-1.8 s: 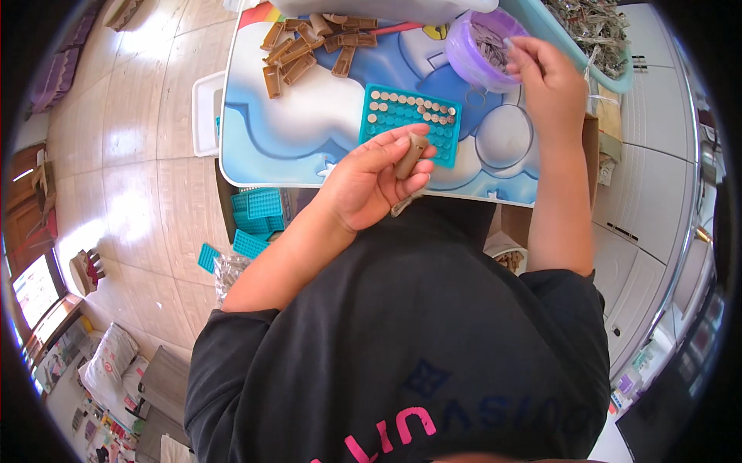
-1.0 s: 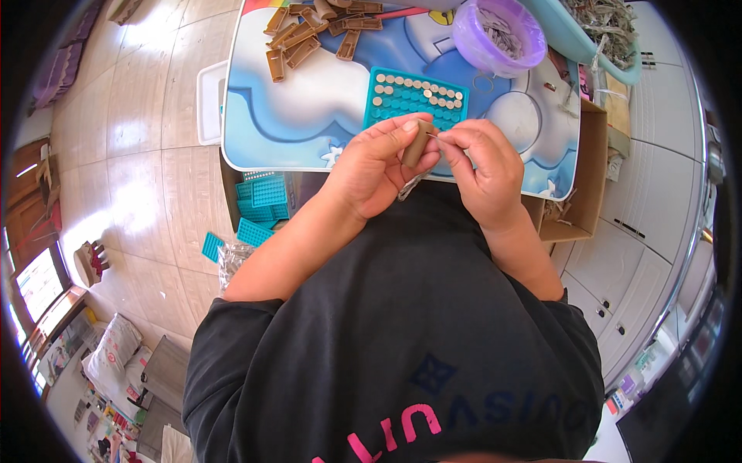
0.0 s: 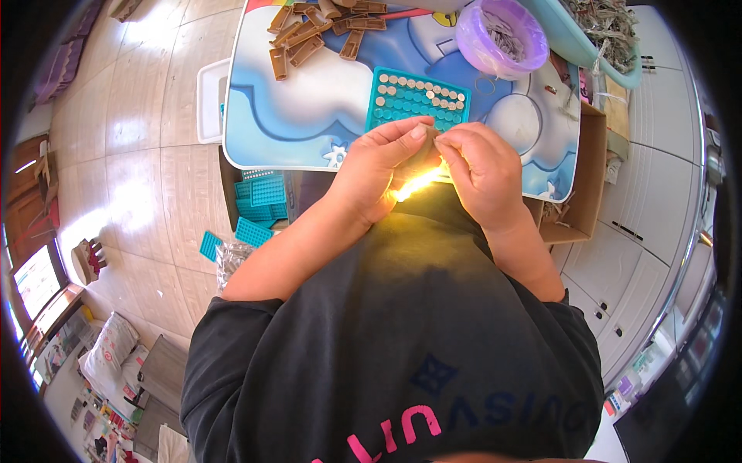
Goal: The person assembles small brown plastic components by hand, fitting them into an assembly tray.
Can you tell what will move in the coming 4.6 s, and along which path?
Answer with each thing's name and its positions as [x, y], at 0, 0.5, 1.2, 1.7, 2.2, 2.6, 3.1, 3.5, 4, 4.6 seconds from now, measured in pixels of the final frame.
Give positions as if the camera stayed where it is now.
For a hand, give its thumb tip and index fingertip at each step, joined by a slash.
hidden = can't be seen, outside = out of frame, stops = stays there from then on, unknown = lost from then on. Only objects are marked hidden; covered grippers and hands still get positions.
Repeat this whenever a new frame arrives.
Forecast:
brown cork-shaped light with LED wire: [422, 148] [422, 146] [491, 162] hidden hidden hidden hidden hidden hidden hidden
brown plastic half shell: [351, 45] [351, 45] [351, 45] [359, 47] [437, 231] [427, 181] [445, 147] [425, 146] [423, 155] [428, 148]
bundled LED wire with switch: [562, 97] [562, 97] [562, 97] [562, 97] [562, 97] [607, 99] [472, 185] [454, 187] [437, 193] [402, 197]
left hand: [419, 124]/[431, 120] [417, 125]/[433, 124] [400, 96]/[392, 86] [345, 45]/[344, 39] [441, 242]/[451, 231] [449, 145]/[455, 156] [473, 147]/[476, 141] [451, 138]/[454, 140] [452, 156]/[452, 156] [420, 125]/[442, 124]
right hand: [443, 147]/[448, 141] [446, 142]/[449, 138] [498, 178]/[503, 148] [589, 192]/[589, 194] [564, 98]/[570, 87] [600, 112]/[598, 107] [485, 158]/[480, 147] [456, 161]/[465, 147] [465, 158]/[467, 148] [446, 138]/[449, 132]

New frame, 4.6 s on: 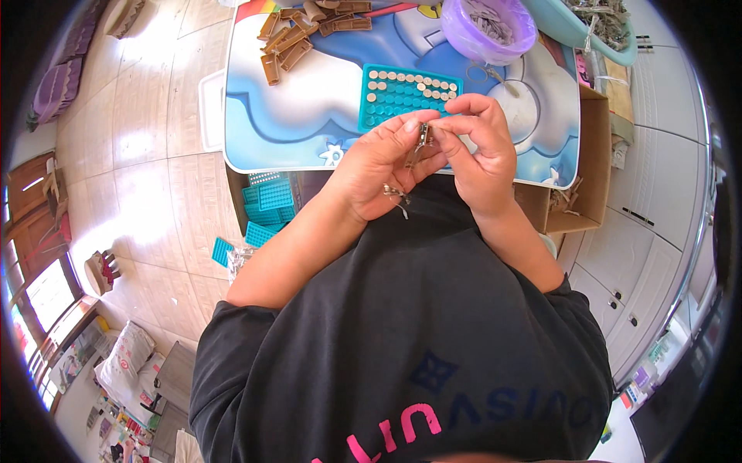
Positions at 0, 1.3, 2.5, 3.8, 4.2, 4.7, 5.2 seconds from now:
brown plastic half shell: [420, 140] [395, 127] [397, 129] [401, 139] stops
bundled LED wire with switch: [398, 191] [421, 173] [402, 176] [409, 184] stops
left hand: [410, 118]/[434, 116] [384, 107]/[398, 97] [390, 114]/[404, 103] [395, 119]/[408, 116] stops
right hand: [438, 129]/[440, 122] [426, 157]/[438, 143] [413, 161]/[410, 146] [445, 103]/[451, 98] [415, 131]/[424, 124] [440, 100]/[446, 95] [414, 131]/[416, 123]

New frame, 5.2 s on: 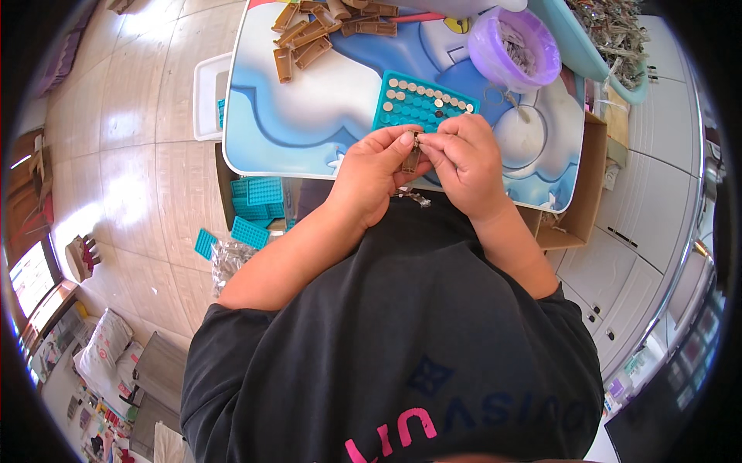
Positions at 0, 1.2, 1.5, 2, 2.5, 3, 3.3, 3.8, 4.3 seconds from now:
brown plastic half shell: [410, 154] [409, 158] [380, 145] [378, 148] [409, 157] [424, 161] [421, 163] [426, 163] [431, 171]
brown plastic half shell cover: [313, 52] [313, 52] [313, 52] [324, 49] [503, 160] [510, 155] [474, 162] [486, 162] [454, 170]
bundled LED wire with switch: [415, 197] [412, 199] [384, 196] [386, 196] [412, 203] [424, 208] [422, 209] [426, 210] [426, 215]
left hand: [407, 131]/[421, 130] [406, 131]/[419, 130] [377, 123]/[392, 123] [375, 126]/[387, 126] [408, 133]/[422, 128] [425, 136]/[437, 133] [422, 137]/[435, 134] [427, 137]/[438, 135] [434, 144]/[450, 146]
right hand: [428, 148]/[431, 140] [421, 142]/[428, 138] [408, 67]/[411, 53] [345, 55]/[337, 46] [509, 150]/[503, 141] [497, 162]/[512, 136] [501, 142]/[505, 128] [486, 168]/[499, 161] [453, 191]/[474, 176]

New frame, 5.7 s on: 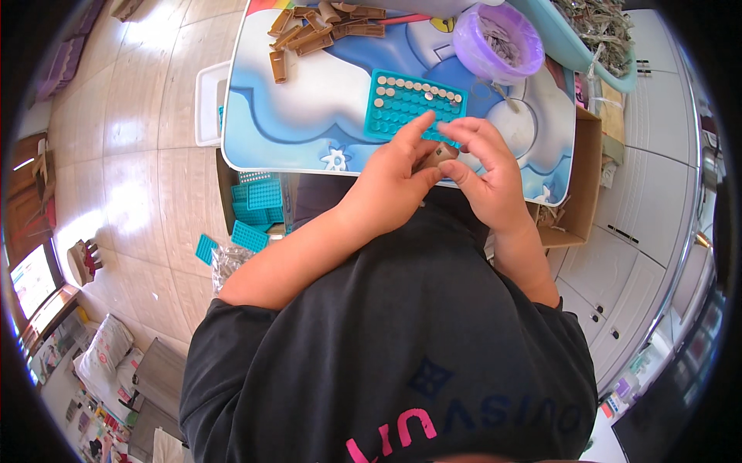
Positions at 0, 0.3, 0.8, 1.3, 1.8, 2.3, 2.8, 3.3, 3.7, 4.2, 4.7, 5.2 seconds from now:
brown plastic half shell: [431, 161] [449, 162] [445, 152] [429, 147] [426, 145] [422, 147] [423, 138] [425, 147] stops
brown plastic half shell cover: [438, 155] [454, 156] [449, 147] [433, 143] [430, 143] [424, 145] [425, 136] [427, 145] stops
bundled LED wire with switch: hidden [427, 198] [421, 200] [419, 188] [416, 188] [423, 187] [410, 185] [410, 189] [422, 184] [423, 191] stops
small clear plastic tab: hidden hidden hidden hidden hidden [506, 33] [447, 133] [441, 137] [441, 139] [439, 141] [439, 142] hidden
left hand: [441, 166]/[439, 126] [443, 171]/[446, 148] [437, 151]/[444, 142] [430, 133]/[442, 123] [424, 123]/[440, 122] [416, 121]/[434, 125] [414, 113]/[435, 115] [422, 121]/[439, 123] [419, 122]/[436, 124] [419, 122]/[438, 126] [421, 126]/[444, 135] [422, 126]/[441, 130]
right hand: [442, 167]/[447, 132] [465, 165]/[464, 144] [456, 147]/[457, 130] [490, 42]/[488, 36] [484, 34]/[481, 26] [511, 30]/[505, 24] [455, 132]/[464, 128] [449, 145]/[461, 141] [446, 149]/[457, 141] [447, 150]/[455, 144] stops

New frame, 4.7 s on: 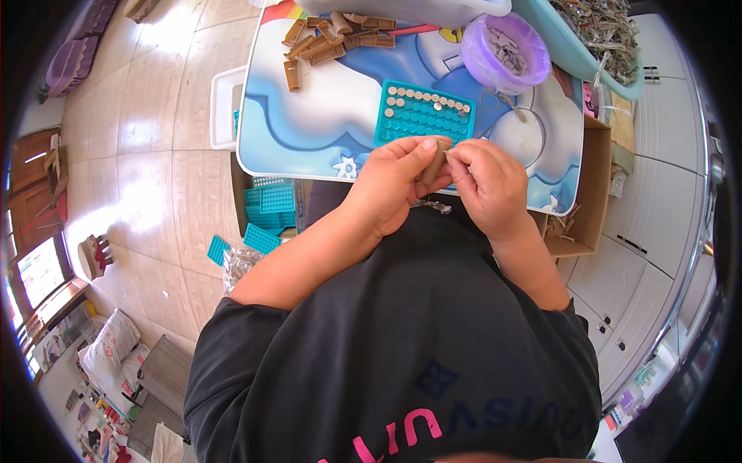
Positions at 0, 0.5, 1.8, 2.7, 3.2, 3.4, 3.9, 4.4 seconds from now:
brown plastic half shell: [377, 41] [377, 41] [373, 55] [431, 188] hidden hidden hidden hidden
bundled LED wire with switch: [516, 110] [516, 110] [526, 116] [478, 172] [464, 168] [465, 168] [469, 172] [465, 177]
left hand: [429, 136]/[452, 145] [430, 136]/[449, 139] [400, 44]/[398, 40] [454, 158]/[472, 161] [459, 164]/[471, 158] [461, 165]/[472, 156] [456, 161]/[468, 153] [455, 173]/[469, 175]
right hand: [451, 161]/[460, 155] [451, 160]/[457, 153] [511, 114]/[520, 105] [480, 174]/[485, 164] [464, 176]/[470, 170] [462, 174]/[463, 168] [467, 177]/[471, 169] [472, 180]/[476, 173]

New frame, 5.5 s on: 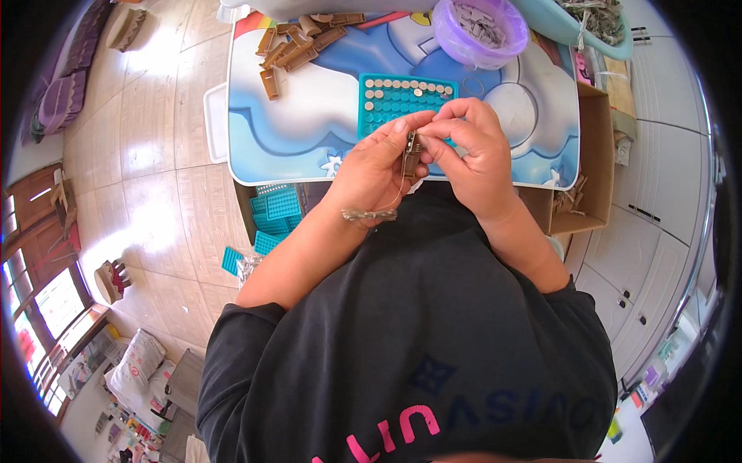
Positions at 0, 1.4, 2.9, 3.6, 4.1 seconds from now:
brown plastic half shell: [410, 160] [397, 144] [382, 145] [385, 151] [362, 142]
bundled LED wire with switch: [373, 213] [387, 208] [396, 182] [390, 186] [381, 183]
left hand: [398, 120]/[431, 116] [387, 117]/[408, 110] [368, 120]/[389, 114] [373, 128]/[386, 123] [349, 124]/[363, 113]
right hand: [428, 139]/[432, 134] [420, 141]/[424, 134] [451, 99]/[454, 90] [398, 140]/[406, 132] [382, 107]/[382, 99]

